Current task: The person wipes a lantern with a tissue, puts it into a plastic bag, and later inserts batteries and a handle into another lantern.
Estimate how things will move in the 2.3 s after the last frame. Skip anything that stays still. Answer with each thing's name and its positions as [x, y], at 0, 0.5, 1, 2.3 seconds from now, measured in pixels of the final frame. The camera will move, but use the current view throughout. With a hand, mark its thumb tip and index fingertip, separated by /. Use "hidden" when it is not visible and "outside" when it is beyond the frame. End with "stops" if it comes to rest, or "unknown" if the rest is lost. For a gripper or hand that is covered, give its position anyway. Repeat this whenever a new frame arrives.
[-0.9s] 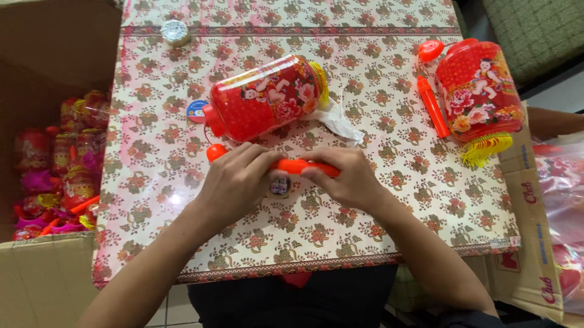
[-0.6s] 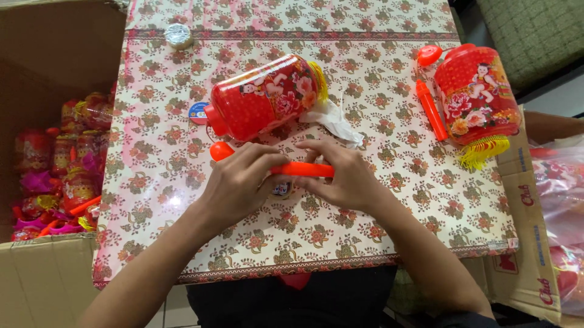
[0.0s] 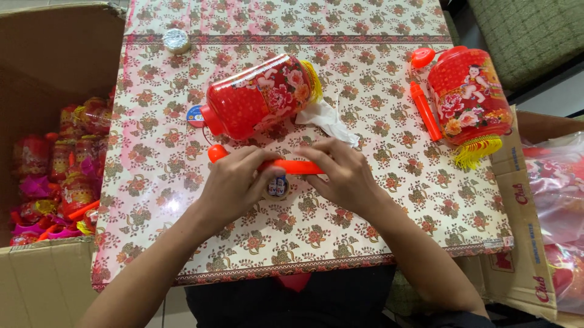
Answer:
red lantern with yellow tassel: [259, 96] [261, 96] [249, 82] [249, 82]
orange handle tube: [299, 168] [341, 149] [317, 162] [272, 148]
orange handle top with round head: [219, 155] [260, 150] [207, 143] [200, 145]
left hand: [283, 168]/[279, 160] [272, 159]/[272, 137] [258, 179]/[255, 162] [275, 161]/[272, 146]
right hand: [301, 170]/[296, 150] [342, 162]/[325, 143] [305, 177]/[311, 152] [287, 168]/[294, 168]

